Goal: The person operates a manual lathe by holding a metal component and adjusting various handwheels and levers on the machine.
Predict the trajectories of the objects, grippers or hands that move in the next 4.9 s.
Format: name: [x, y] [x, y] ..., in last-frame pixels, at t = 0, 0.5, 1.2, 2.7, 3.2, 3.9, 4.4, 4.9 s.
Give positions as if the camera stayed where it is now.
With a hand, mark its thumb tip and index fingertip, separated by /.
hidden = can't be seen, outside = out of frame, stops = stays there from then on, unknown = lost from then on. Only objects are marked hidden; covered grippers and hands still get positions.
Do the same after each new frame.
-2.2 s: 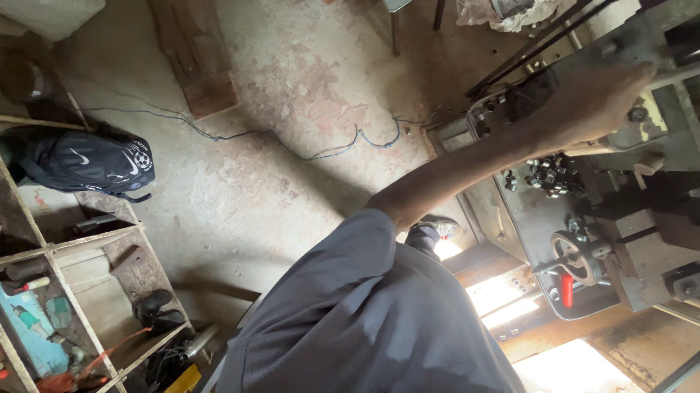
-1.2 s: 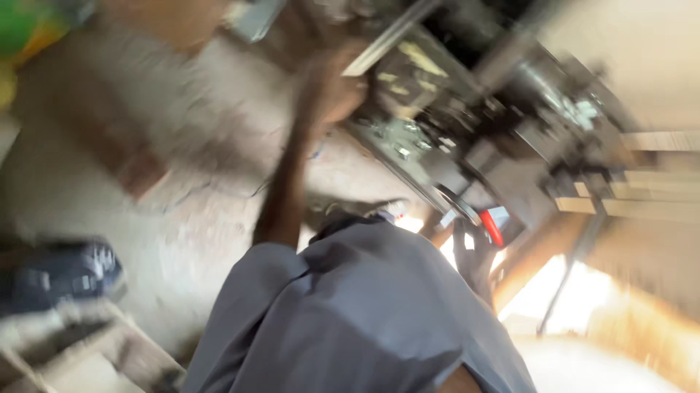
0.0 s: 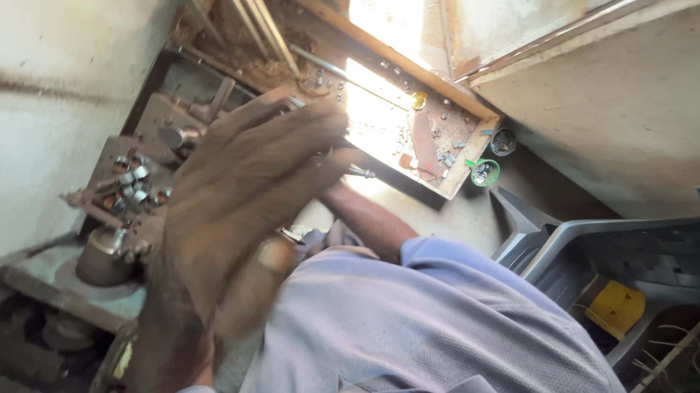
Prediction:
long chrome lever: hidden hidden [266, 39] outside outside outside [386, 2] [384, 11]
grey feed lever: [272, 134] [237, 160] [536, 154] [554, 250] stops
small metal ring: hidden hidden hidden [565, 196] [540, 214] [535, 224] [507, 203] [503, 197]
right hand: [257, 146]/[276, 137] [280, 134]/[295, 126] [507, 133]/[527, 133] [583, 206]/[560, 199] [562, 222]/[535, 218] [552, 239]/[529, 232] [496, 215]/[501, 208] [486, 204]/[506, 208]

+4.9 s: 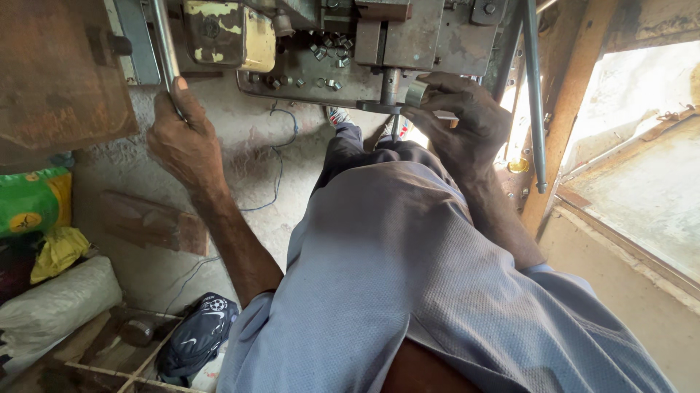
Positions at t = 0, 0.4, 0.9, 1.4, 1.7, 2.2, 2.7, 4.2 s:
long chrome lever: [164, 38] [165, 41] [162, 41] [167, 40] [172, 41] [175, 44] [170, 24] [166, 53]
small metal ring: [416, 94] [420, 89] [417, 89] [419, 85] [424, 87] [400, 79] [370, 71] [331, 96]
left hand: [180, 86]/[190, 106] [180, 82]/[189, 109] [178, 87]/[187, 107] [181, 83]/[190, 102] [179, 82]/[190, 104] [180, 80]/[185, 95] [212, 102]/[182, 73] [322, 115]/[321, 80]
right hand: [406, 114]/[427, 102] [409, 104]/[450, 74] [412, 106]/[481, 51] [410, 98]/[451, 54] [431, 93]/[425, 100] [424, 74]/[405, 94] [391, 66]/[365, 75] [448, 106]/[466, 77]

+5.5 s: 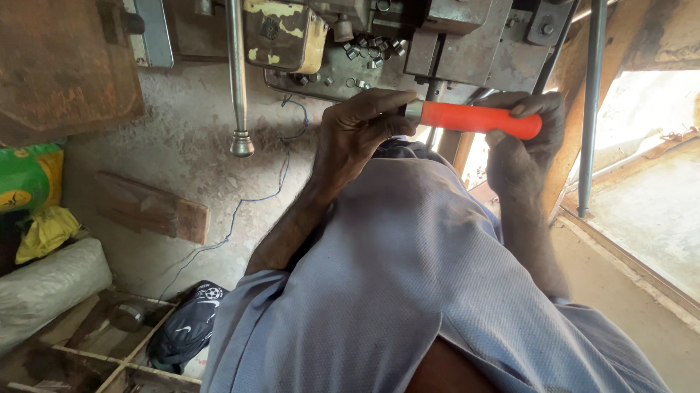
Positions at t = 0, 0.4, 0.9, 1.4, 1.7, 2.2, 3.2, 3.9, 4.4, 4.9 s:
long chrome lever: [235, 60] [235, 60] [235, 60] [235, 60] [235, 60] [235, 60] outside outside [272, 9] outside
small metal ring: [413, 111] [417, 114] [416, 112] [419, 131] [395, 121] hidden hidden hidden hidden hidden
red-handled deburring tool: [477, 119] [480, 120] [476, 119] [476, 126] [519, 121] [494, 130] [455, 93] stops
left hand: [406, 124]/[410, 93] [414, 128]/[418, 99] [413, 125]/[415, 99] [426, 147]/[428, 113] [406, 135]/[403, 106] [384, 94]/[378, 96] [289, 74]/[232, 49] [297, 72]/[240, 50] [298, 74]/[248, 51] [259, 91]/[247, 82]
right hand: [498, 124]/[519, 111] [497, 126]/[521, 118] [487, 127]/[513, 114] [477, 136]/[504, 112] [544, 113]/[551, 109] [508, 115]/[506, 123] unknown

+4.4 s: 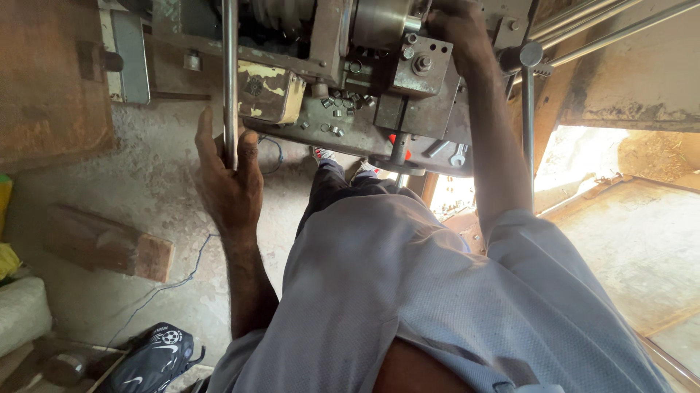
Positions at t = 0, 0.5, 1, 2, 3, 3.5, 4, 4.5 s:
long chrome lever: [231, 74] [233, 65] [239, 61] [224, 87] [219, 77] [288, 55] [467, 73] [486, 94]
left hand: [253, 135]/[207, 110] [214, 149]/[204, 139] [228, 145]/[222, 136] [236, 145]/[227, 137] [250, 157]/[216, 126] [300, 153]/[271, 115] [388, 179]/[395, 140] [406, 199]/[415, 142]
right hand: [431, 21]/[419, 10] [498, 68]/[514, 51] [464, 62]/[489, 50] [350, 96]/[351, 71] [365, 88]/[371, 74] [387, 138]/[394, 135] [406, 205]/[408, 203] [398, 210]/[400, 206]

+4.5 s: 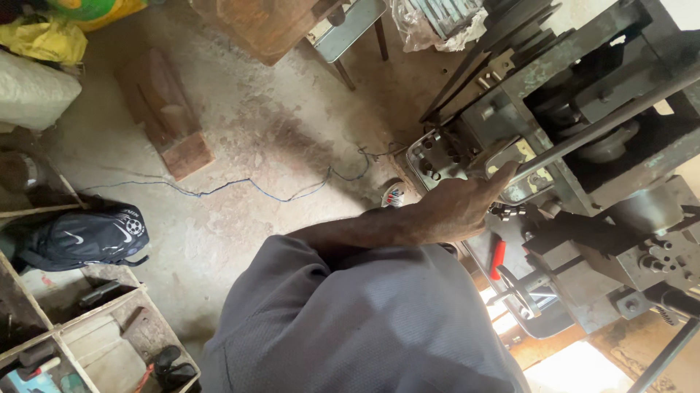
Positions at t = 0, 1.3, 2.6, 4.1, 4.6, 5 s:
long chrome lever: [607, 122] [181, 65] [194, 54] [202, 21] stops
lathe handwheel: [518, 291] [446, 175] [475, 178] [495, 147] [482, 165] [478, 172]
left hand: [480, 216]/[505, 160] [97, 176]/[107, 152] [62, 187]/[57, 164] [56, 132]/[60, 121] [59, 135]/[52, 121] [63, 133]/[55, 119]
right hand: [452, 216]/[454, 211] [411, 178]/[413, 179] [402, 189]/[404, 198] [456, 202]/[434, 204] [488, 214]/[450, 220] [491, 215]/[452, 224]

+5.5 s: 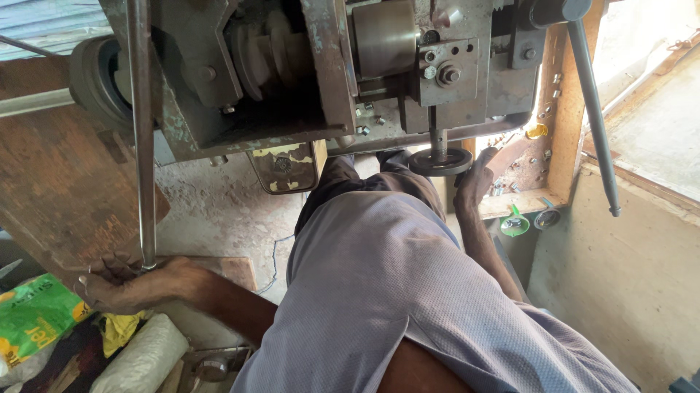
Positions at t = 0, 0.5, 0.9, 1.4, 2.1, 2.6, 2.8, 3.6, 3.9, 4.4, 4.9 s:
left hand: [90, 283]/[77, 269] [90, 281]/[86, 267] [94, 289]/[93, 268] [78, 284]/[83, 270] [86, 285]/[78, 269] [84, 283]/[80, 269] [86, 282]/[86, 266] [96, 281]/[110, 266] [85, 289]/[91, 267] stops
right hand: [495, 152]/[466, 178] [441, 164]/[436, 165] [434, 166]/[433, 160] [426, 181]/[421, 180] [490, 153]/[460, 172] [492, 151]/[462, 176] [484, 152]/[457, 174] [435, 166]/[433, 160] [417, 175]/[413, 167] [448, 167]/[435, 173] [493, 150]/[464, 176]

